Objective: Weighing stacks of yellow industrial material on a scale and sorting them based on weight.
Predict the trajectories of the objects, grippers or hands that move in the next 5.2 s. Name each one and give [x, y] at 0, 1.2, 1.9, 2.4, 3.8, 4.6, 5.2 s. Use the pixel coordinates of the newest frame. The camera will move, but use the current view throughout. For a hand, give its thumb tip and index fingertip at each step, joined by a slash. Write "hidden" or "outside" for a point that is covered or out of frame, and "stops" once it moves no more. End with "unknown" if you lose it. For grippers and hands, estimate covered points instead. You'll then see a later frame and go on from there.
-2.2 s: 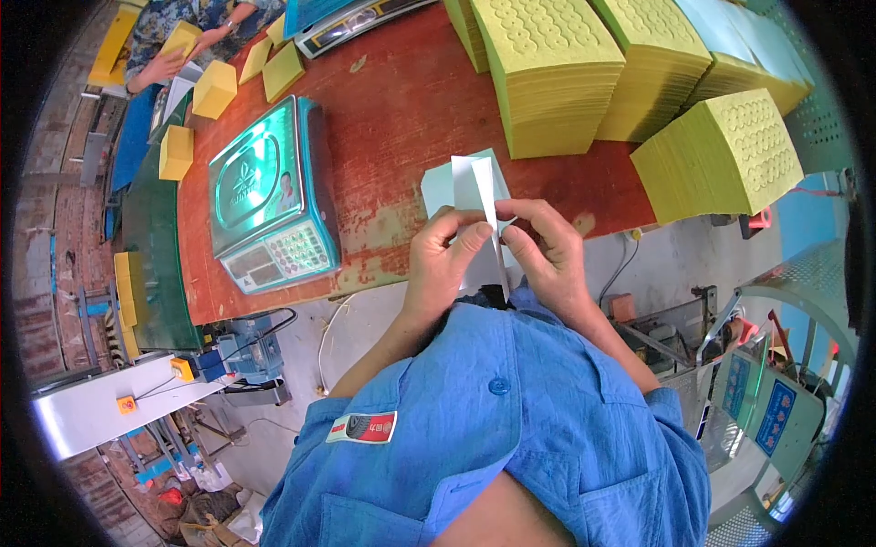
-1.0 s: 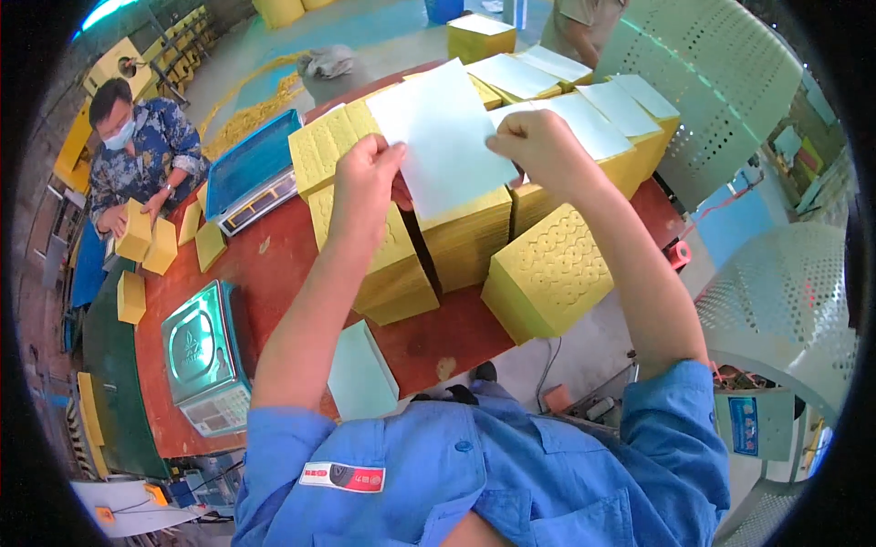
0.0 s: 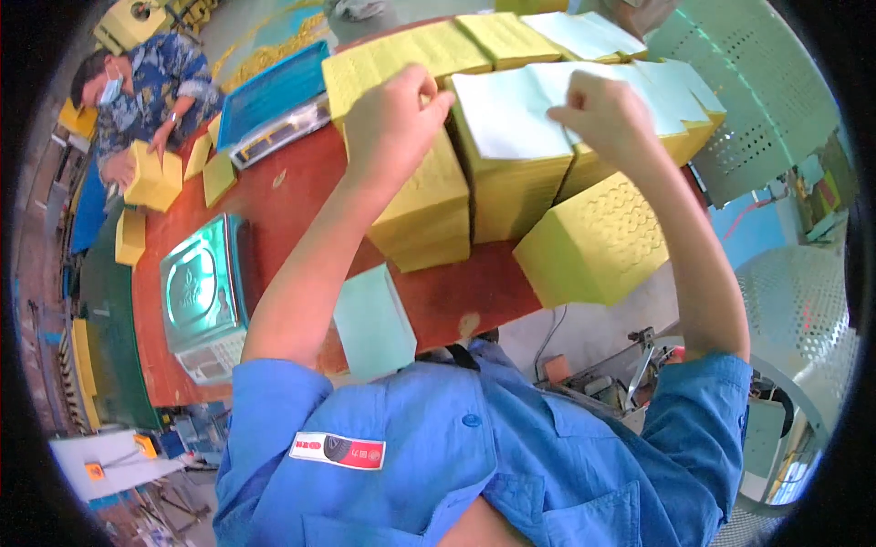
pale blue-white paper sheet: hidden [374, 310] [359, 323] [366, 180] [401, 159] stops
left hand: [443, 106]/[422, 104] [398, 367]/[391, 344] [372, 362]/[367, 354] [328, 203]/[338, 218] [398, 361]/[393, 336] [395, 361]/[390, 346] [388, 359]/[381, 356]
right hand: [558, 116]/[581, 115] [434, 342]/[430, 332] [383, 336]/[394, 336] [422, 182]/[431, 127] [446, 328]/[447, 324] [430, 351]/[430, 349] [419, 339]/[415, 341]

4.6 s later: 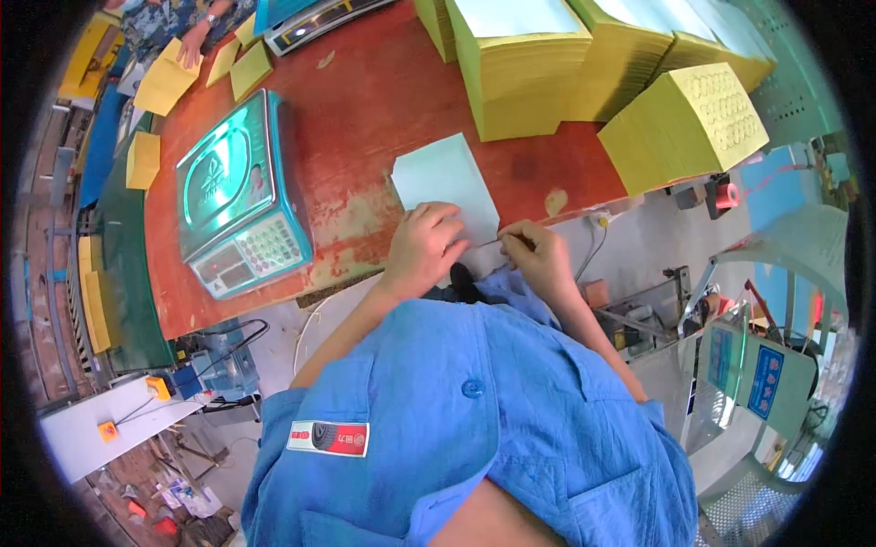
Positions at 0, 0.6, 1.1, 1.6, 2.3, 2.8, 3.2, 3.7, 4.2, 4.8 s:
pale blue-white paper sheet: [446, 189] [436, 190] [451, 204] [717, 101] [723, 109] stops
pile of pale blue-white sheets: [446, 194] [446, 194] [446, 194] [446, 194] [446, 194] [446, 194] [435, 196] [429, 194] [435, 184] [353, 211]
left hand: [464, 250]/[460, 230] [457, 247]/[450, 241] [416, 213]/[418, 219] [697, 55]/[685, 50] [655, 134]/[670, 117] [458, 250]/[459, 212] [441, 253]/[447, 227] [419, 251]/[427, 225] [449, 231]/[413, 191] [386, 264]/[373, 241]
right hand: [506, 239]/[503, 238] [498, 220]/[490, 225] [505, 216]/[514, 213] [738, 156]/[772, 133] [731, 206]/[733, 189] [508, 243]/[508, 226] [492, 214]/[481, 220] [467, 237]/[467, 252] [481, 206]/[485, 174] [409, 214]/[401, 194]

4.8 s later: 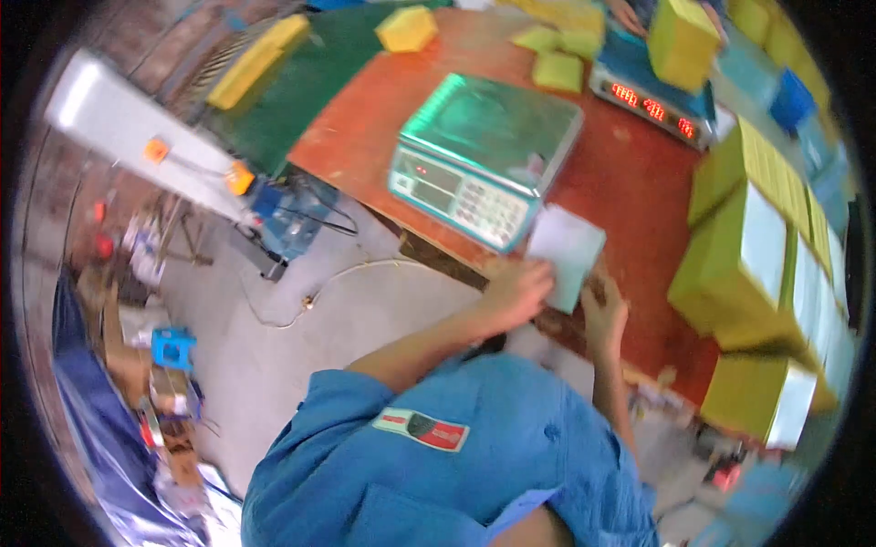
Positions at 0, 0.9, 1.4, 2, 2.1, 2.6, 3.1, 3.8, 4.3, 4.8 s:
left hand: [537, 305]/[545, 283] [517, 290]/[519, 283] [292, 247]/[298, 250] [241, 194]/[236, 187] [242, 190]/[236, 180] [254, 189]/[252, 179] [253, 193]/[252, 180] [250, 195]/[248, 183] stops
right hand: [585, 292]/[591, 274] [571, 320]/[579, 307] [545, 300]/[546, 275] [335, 257]/[332, 247] [300, 242]/[296, 234] [251, 205]/[246, 186] [280, 237]/[281, 224] [343, 266]/[347, 260] [380, 274]/[384, 268] [395, 296]/[400, 290]

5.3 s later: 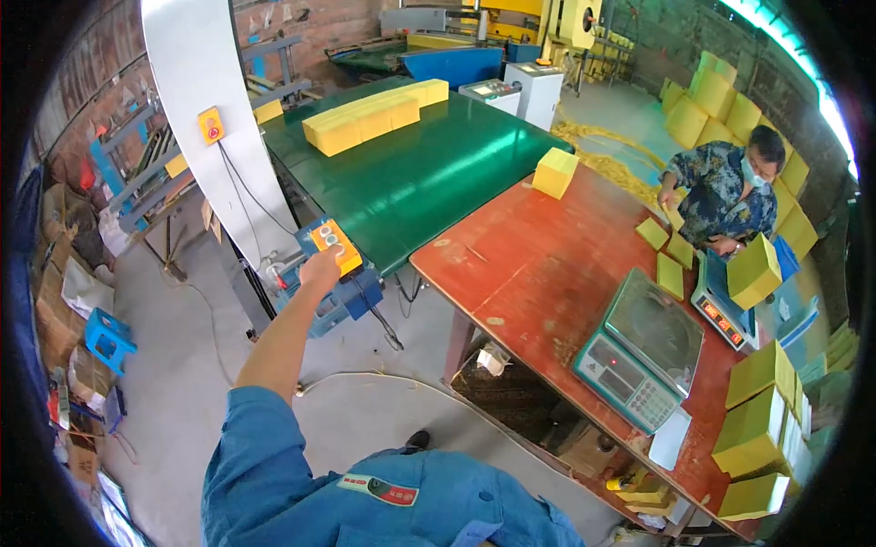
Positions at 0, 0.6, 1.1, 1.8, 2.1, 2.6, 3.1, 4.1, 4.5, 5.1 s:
left hand: [332, 265]/[339, 251] [338, 273]/[346, 256] [339, 275]/[344, 255] [345, 278]/[347, 257] [343, 276]/[346, 256] [342, 277]/[344, 256] [334, 273]/[338, 251] [336, 276]/[338, 254] [337, 276]/[341, 254] [325, 265]/[331, 243]
right hand: [484, 454]/[486, 446] [457, 429]/[459, 422] [453, 443]/[457, 437] [448, 423]/[453, 417] [451, 440]/[457, 434] [453, 464]/[460, 459] [450, 472]/[452, 475] [451, 473]/[454, 477] stops

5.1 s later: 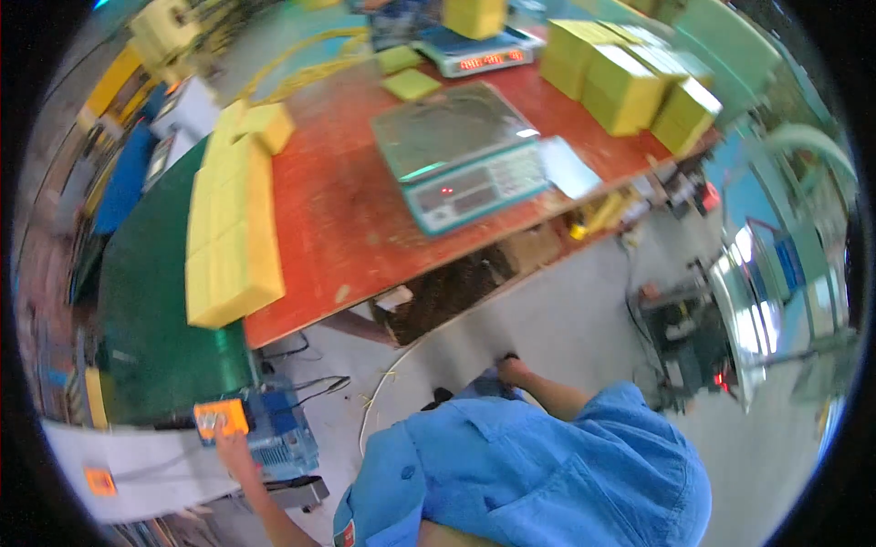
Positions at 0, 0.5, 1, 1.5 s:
left hand: [237, 432]/[218, 417] [460, 269]/[460, 256] [583, 199]/[580, 178] [575, 187]/[574, 181]
right hand: [500, 379]/[504, 378] [574, 272]/[567, 271] [610, 229]/[602, 226] [606, 200]/[599, 197]

